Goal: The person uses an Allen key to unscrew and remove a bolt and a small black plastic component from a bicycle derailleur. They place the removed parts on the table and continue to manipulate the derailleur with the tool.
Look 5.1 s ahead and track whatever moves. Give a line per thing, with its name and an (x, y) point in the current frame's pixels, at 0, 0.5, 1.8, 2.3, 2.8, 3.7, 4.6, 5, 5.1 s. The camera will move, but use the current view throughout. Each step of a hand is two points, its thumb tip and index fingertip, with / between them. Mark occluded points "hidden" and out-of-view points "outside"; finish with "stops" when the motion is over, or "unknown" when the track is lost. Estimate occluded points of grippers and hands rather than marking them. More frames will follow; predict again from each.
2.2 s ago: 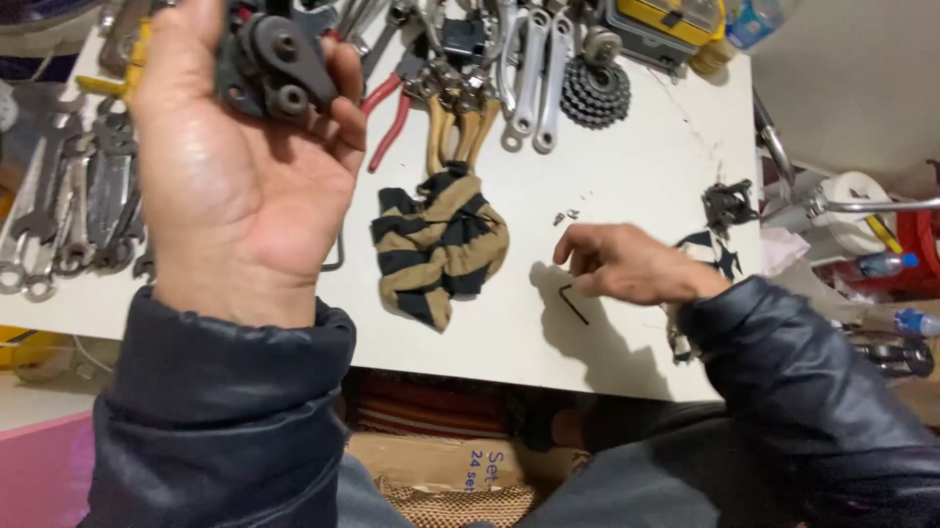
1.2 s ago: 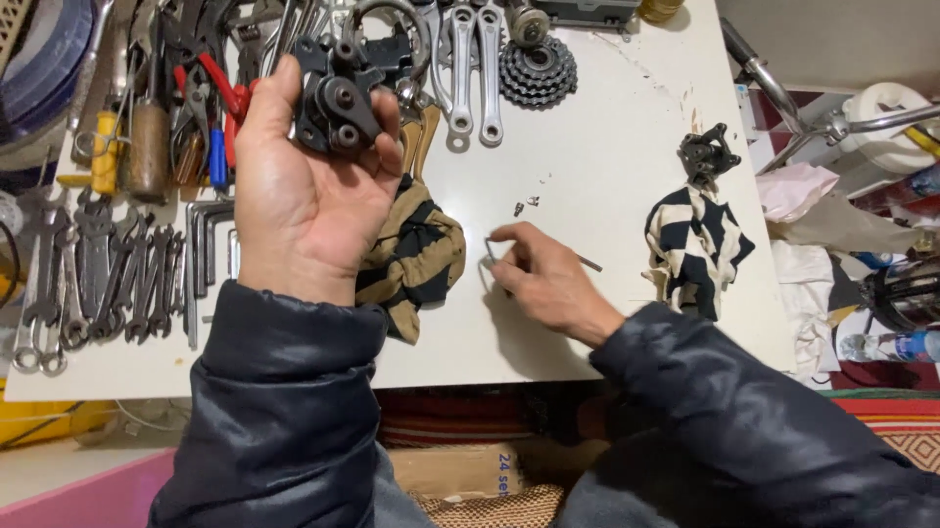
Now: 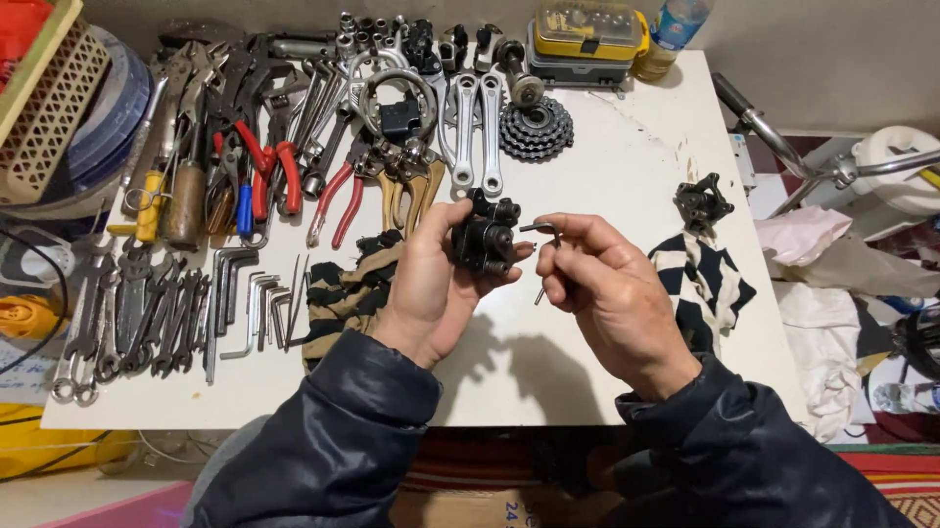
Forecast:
black derailleur body: (482, 239) (489, 243) (494, 250) (492, 262) (493, 260) (509, 268) (508, 281) (513, 292) (513, 300)
dark Allen key: (554, 242) (534, 245) (536, 253) (528, 265) (524, 269) (533, 273) hidden hidden hidden
black lever arm plate: (499, 246) (505, 250) (508, 256) (504, 269) (503, 267) hidden hidden hidden hidden
left hand: (467, 198)/(495, 217) (471, 192)/(483, 220) (460, 200)/(488, 198) (472, 205)/(511, 229) (467, 205)/(496, 217) (484, 231)/(503, 209) (471, 221)/(510, 252) (502, 225)/(536, 271) (514, 229)/(541, 278)
right hand: (559, 258)/(537, 219) (546, 253)/(530, 240) (542, 265)/(531, 247) (532, 276)/(520, 262) (532, 279)/(519, 275) (542, 284)/(537, 290) (535, 270)/(525, 319) (538, 281)/(547, 329) (535, 284)/(554, 332)

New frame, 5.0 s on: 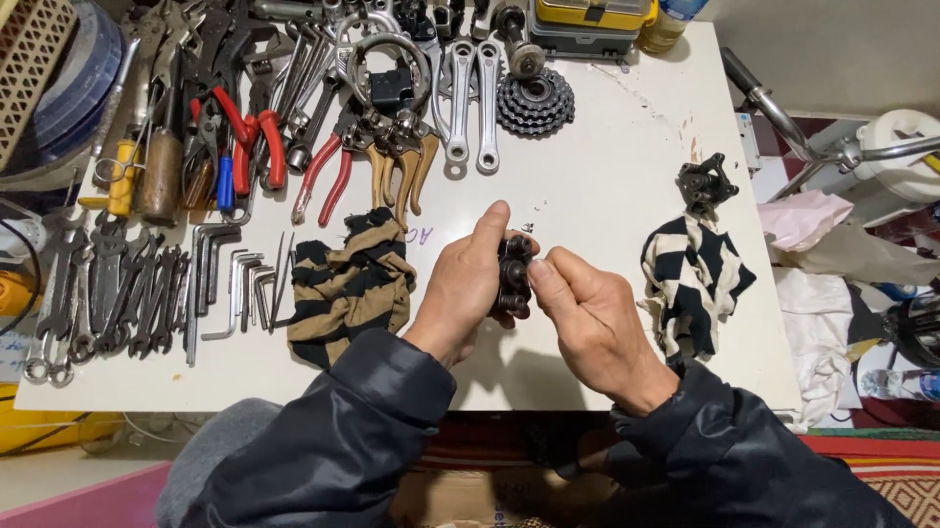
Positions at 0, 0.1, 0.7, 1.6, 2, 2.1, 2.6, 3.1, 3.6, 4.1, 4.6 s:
black derailleur body: (511, 276) (511, 284) (508, 274) (497, 260) (493, 255) (504, 265) (482, 257) (489, 259) (487, 268) (475, 251) (496, 280)
dark Allen key: hidden hidden (567, 260) (535, 248) (557, 235) (554, 232) (551, 236) (549, 240) (526, 252) (527, 250) (555, 243)
left hand: (501, 205)/(536, 254) (513, 209)/(541, 262) (513, 214)/(548, 250) (506, 217)/(502, 241) (505, 218)/(509, 228) (523, 233)/(531, 232) (508, 229)/(517, 229) (504, 230)/(513, 226) (502, 242)/(504, 239) (487, 215)/(488, 226) (517, 253)/(525, 248)
right hand: (538, 264)/(547, 315) (535, 268)/(554, 318) (561, 272)/(549, 242) (508, 296)/(507, 277) (588, 260)/(590, 246) (586, 212)/(588, 195) (486, 271)/(487, 258) (582, 254)/(577, 234) (499, 207)/(496, 180) (537, 309)/(530, 298) (567, 212)/(564, 188)

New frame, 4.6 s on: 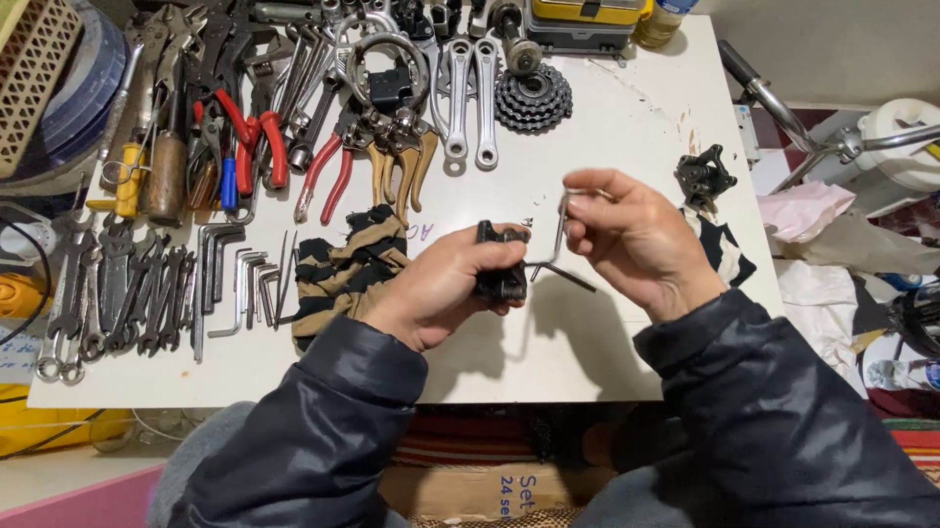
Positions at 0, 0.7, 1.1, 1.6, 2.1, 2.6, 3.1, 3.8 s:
black derailleur body: (501, 273) (492, 260) (488, 269) (484, 260) (484, 258) (488, 260) stops
dark Allen key: (560, 235) (539, 246) (538, 223) (508, 246) (524, 240) stops
left hand: (521, 245)/(530, 241) (506, 231)/(512, 231) (503, 242)/(511, 236) (496, 230)/(499, 226) (492, 230)/(494, 226) (497, 235)/(499, 231) (503, 233)/(501, 230) (502, 237)/(505, 225)
right hand: (571, 204)/(567, 180) (536, 266)/(540, 242) (548, 242)/(526, 229) (528, 246)/(515, 249) (531, 266)/(520, 242) (539, 249)/(519, 236) (536, 246)/(524, 234) (542, 246)/(532, 233)

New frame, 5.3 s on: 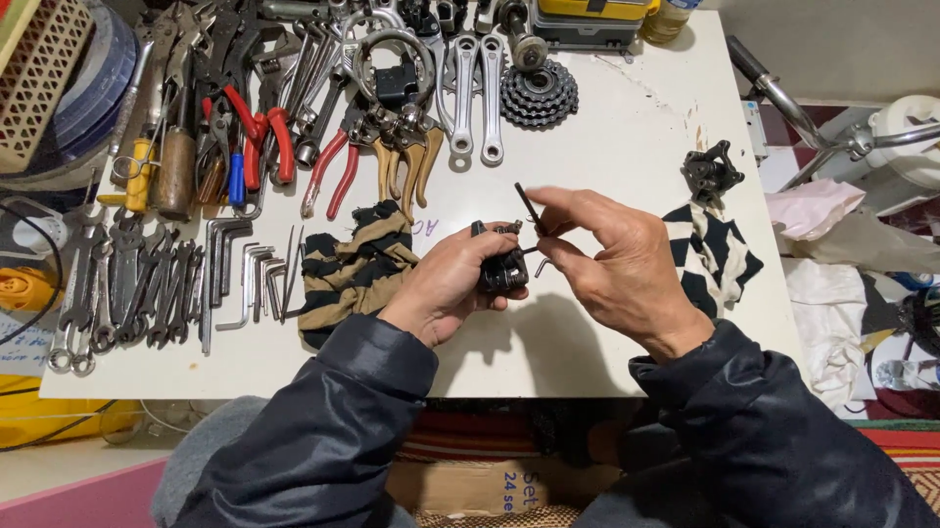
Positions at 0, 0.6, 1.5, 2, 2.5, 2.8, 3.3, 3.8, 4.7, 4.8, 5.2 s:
black derailleur body: (501, 267) (498, 262) (500, 266) (494, 256) (496, 239) (502, 271) (500, 261) (499, 239) (501, 263) (500, 259) (498, 239)
dark Allen key: (532, 213) (528, 245) (535, 248) (542, 241) (555, 287) (550, 218) (552, 247) (552, 273) (569, 213) (545, 251) (558, 275)
left hand: (515, 243)/(518, 236) (508, 232)/(508, 228) (514, 239)/(517, 233) (505, 233)/(508, 217) (517, 243)/(512, 200) (520, 248)/(525, 233) (515, 236)/(522, 218) (517, 244)/(511, 199) (517, 233)/(522, 217) (513, 234)/(517, 213) (523, 245)/(517, 197)
right hand: (542, 238)/(528, 199) (544, 239)/(533, 245) (545, 250)/(534, 233) (557, 246)/(550, 241) (539, 251)/(542, 255) (540, 257)/(531, 253) (553, 248)/(541, 243) (550, 256)/(543, 254) (557, 247)/(546, 248) (553, 250)/(545, 244) (549, 259)/(545, 253)

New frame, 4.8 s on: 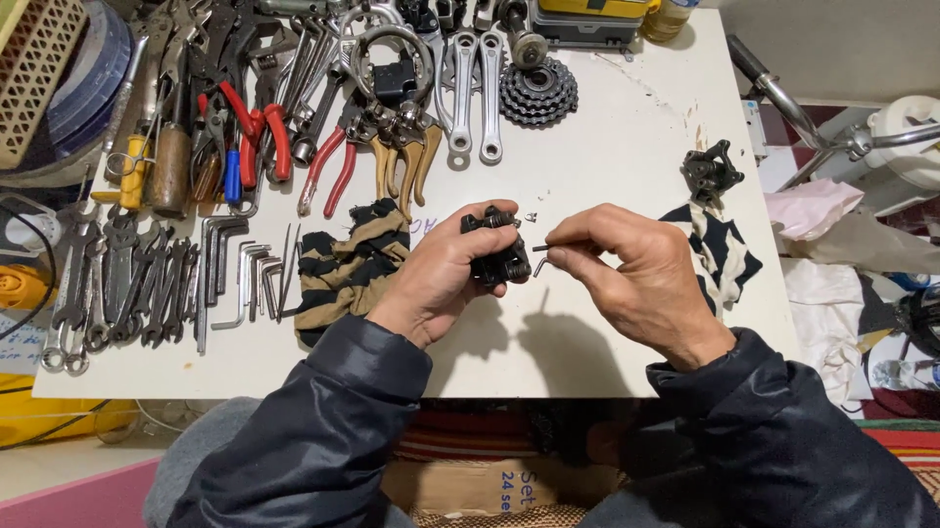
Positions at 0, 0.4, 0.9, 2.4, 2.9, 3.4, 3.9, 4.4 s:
black derailleur body: (498, 257) (496, 236) (506, 239) (510, 254) (512, 259) (513, 267) (487, 251) (484, 255)
dark Allen key: (543, 248) (556, 272) (565, 294) (560, 242) (552, 267) (537, 293) (593, 270) (584, 248)
small bolt: hidden hidden hidden (542, 242) (544, 244) (544, 245) (577, 230) (552, 223)
left hand: (511, 231)/(515, 210) (521, 242)/(515, 194) (527, 252)/(529, 194) (523, 254)/(527, 209) (532, 257)/(529, 225) (536, 258)/(535, 230) (507, 238)/(505, 207) (504, 243)/(500, 211)
right hand: (551, 248)/(543, 241) (547, 256)/(543, 250) (555, 249)/(550, 255) (569, 243)/(554, 241) (555, 250)/(540, 228) (548, 258)/(533, 236) (589, 234)/(575, 222) (559, 224)/(547, 218)

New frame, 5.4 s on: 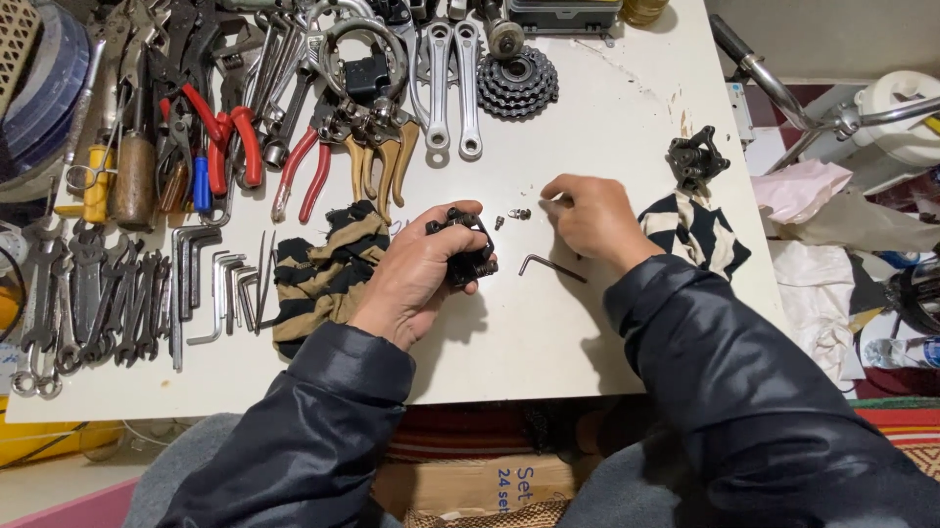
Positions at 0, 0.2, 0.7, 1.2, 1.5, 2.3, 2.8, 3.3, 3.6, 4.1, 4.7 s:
black derailleur body: (467, 254) (468, 253) (479, 258) (478, 258) (477, 259) (484, 259) (490, 254) (484, 255) (482, 259) stops
black lever arm plate: hidden hidden (502, 244) (578, 197) (587, 213) hidden hidden (593, 218) stops
small round black plastic cap: hidden hidden hidden hidden hidden (500, 246) (512, 247) (585, 198) (596, 198) (571, 200) (555, 214)
left hand: (485, 244)/(483, 211) (483, 242)/(483, 208) (497, 248)/(499, 214) (495, 243)/(498, 213) (495, 242)/(496, 212) (497, 245)/(501, 212) (501, 233)/(504, 209) (493, 232)/(501, 205) (495, 237)/(502, 210) stops
right hand: (552, 208)/(543, 198) (560, 193)/(543, 184) (501, 252)/(494, 231) (577, 218)/(576, 201) (602, 221)/(602, 210) (511, 252)/(506, 251) (519, 248)/(521, 246) (599, 209)/(593, 204) (616, 205)/(607, 207) (595, 204)/(585, 206) (603, 222)/(605, 202)

